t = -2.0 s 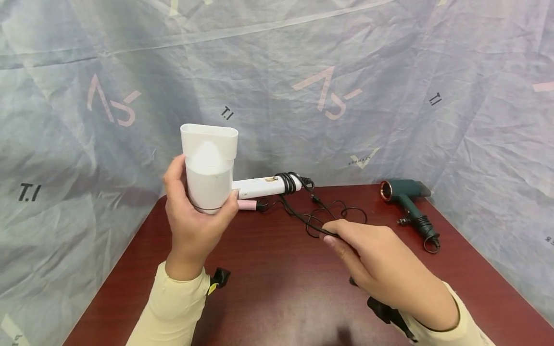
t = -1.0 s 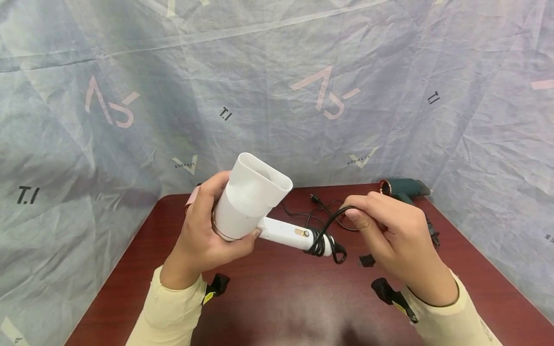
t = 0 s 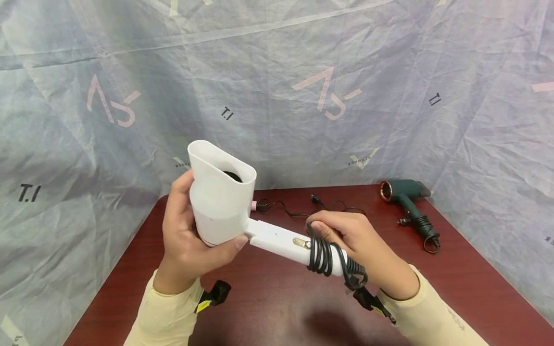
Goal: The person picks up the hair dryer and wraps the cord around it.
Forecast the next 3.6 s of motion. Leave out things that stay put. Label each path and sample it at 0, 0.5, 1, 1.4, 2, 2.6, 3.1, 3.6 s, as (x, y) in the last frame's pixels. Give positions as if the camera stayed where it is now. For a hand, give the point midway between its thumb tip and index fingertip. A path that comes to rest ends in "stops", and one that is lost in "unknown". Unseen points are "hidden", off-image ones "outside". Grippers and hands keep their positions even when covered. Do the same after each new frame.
white hair dryer: (235, 213) (228, 197) (217, 187) (202, 178) (206, 175) (233, 185) (255, 202) (252, 212)
left hand: (230, 201) (220, 187) (210, 179) (194, 171) (201, 169) (226, 178) (247, 195) (247, 204)
right hand: (311, 232) (303, 238) (298, 241) (296, 252) (315, 264) (335, 242) (355, 217) (351, 208)

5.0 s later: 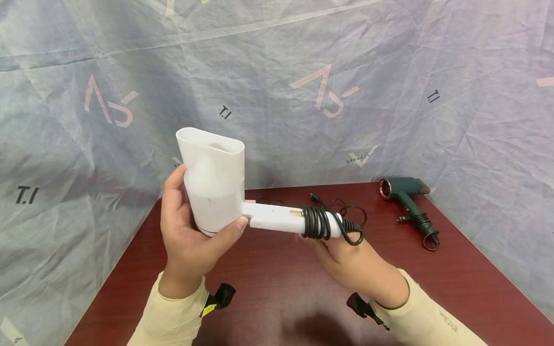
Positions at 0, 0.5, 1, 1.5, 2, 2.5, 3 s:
white hair dryer: hidden (226, 188) (241, 187) (262, 198) (270, 209) stops

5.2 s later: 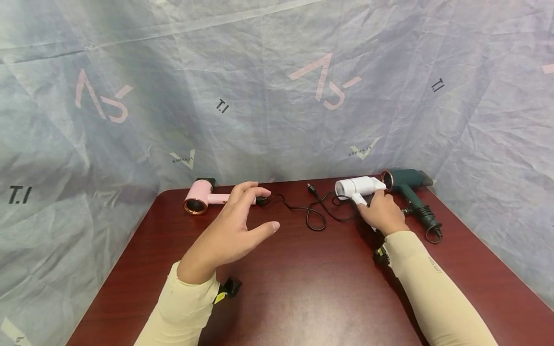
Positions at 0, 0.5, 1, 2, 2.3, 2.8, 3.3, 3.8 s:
pink hair dryer: (208, 196) (215, 196) (212, 195) (219, 212) (228, 199) (215, 175) (200, 168) (213, 180)
left hand: (274, 210) (220, 194) (200, 195) (209, 214) (223, 200) (214, 171) (197, 163) (206, 169)
right hand: (369, 202) (356, 207) (334, 216) (299, 214) (306, 210) (300, 200) (299, 218) (307, 210)

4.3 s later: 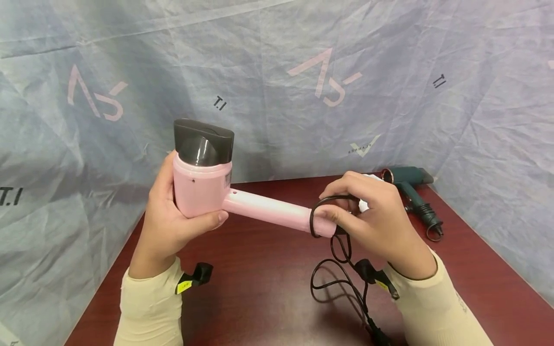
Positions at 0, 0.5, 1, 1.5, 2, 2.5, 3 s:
pink hair dryer: hidden (218, 195) (208, 182) (207, 175) (185, 168) (180, 167) (202, 174)

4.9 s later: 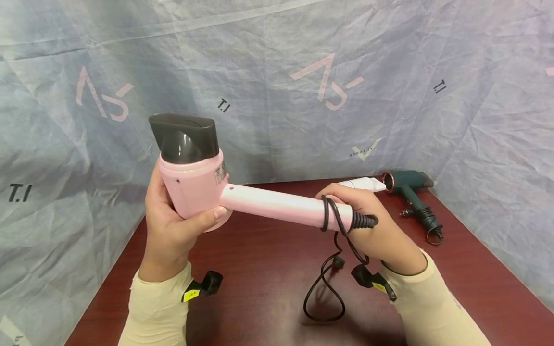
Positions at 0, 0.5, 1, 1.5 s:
pink hair dryer: (213, 187) (193, 172) (187, 167) (199, 167)
left hand: (209, 180) (194, 166) (187, 159) (196, 161)
right hand: (321, 206) (305, 222) (313, 239) (320, 239)

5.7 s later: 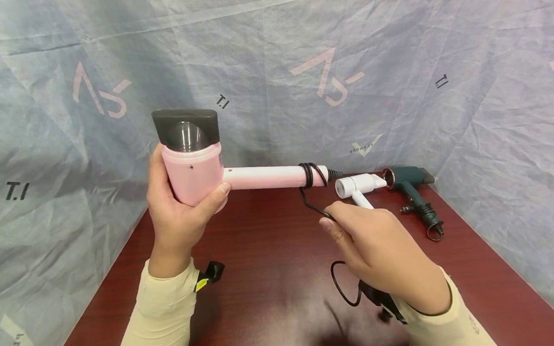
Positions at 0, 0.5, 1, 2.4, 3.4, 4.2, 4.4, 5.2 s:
pink hair dryer: (209, 172) (220, 179) (230, 194) (213, 192) (191, 174) (190, 171) (191, 172) (199, 172)
left hand: (205, 162) (215, 166) (222, 179) (207, 179) (186, 164) (185, 160) (185, 160) (193, 159)
right hand: (330, 232) (336, 219) (338, 219) (320, 211) (304, 225) (300, 232) (302, 233) (313, 226)

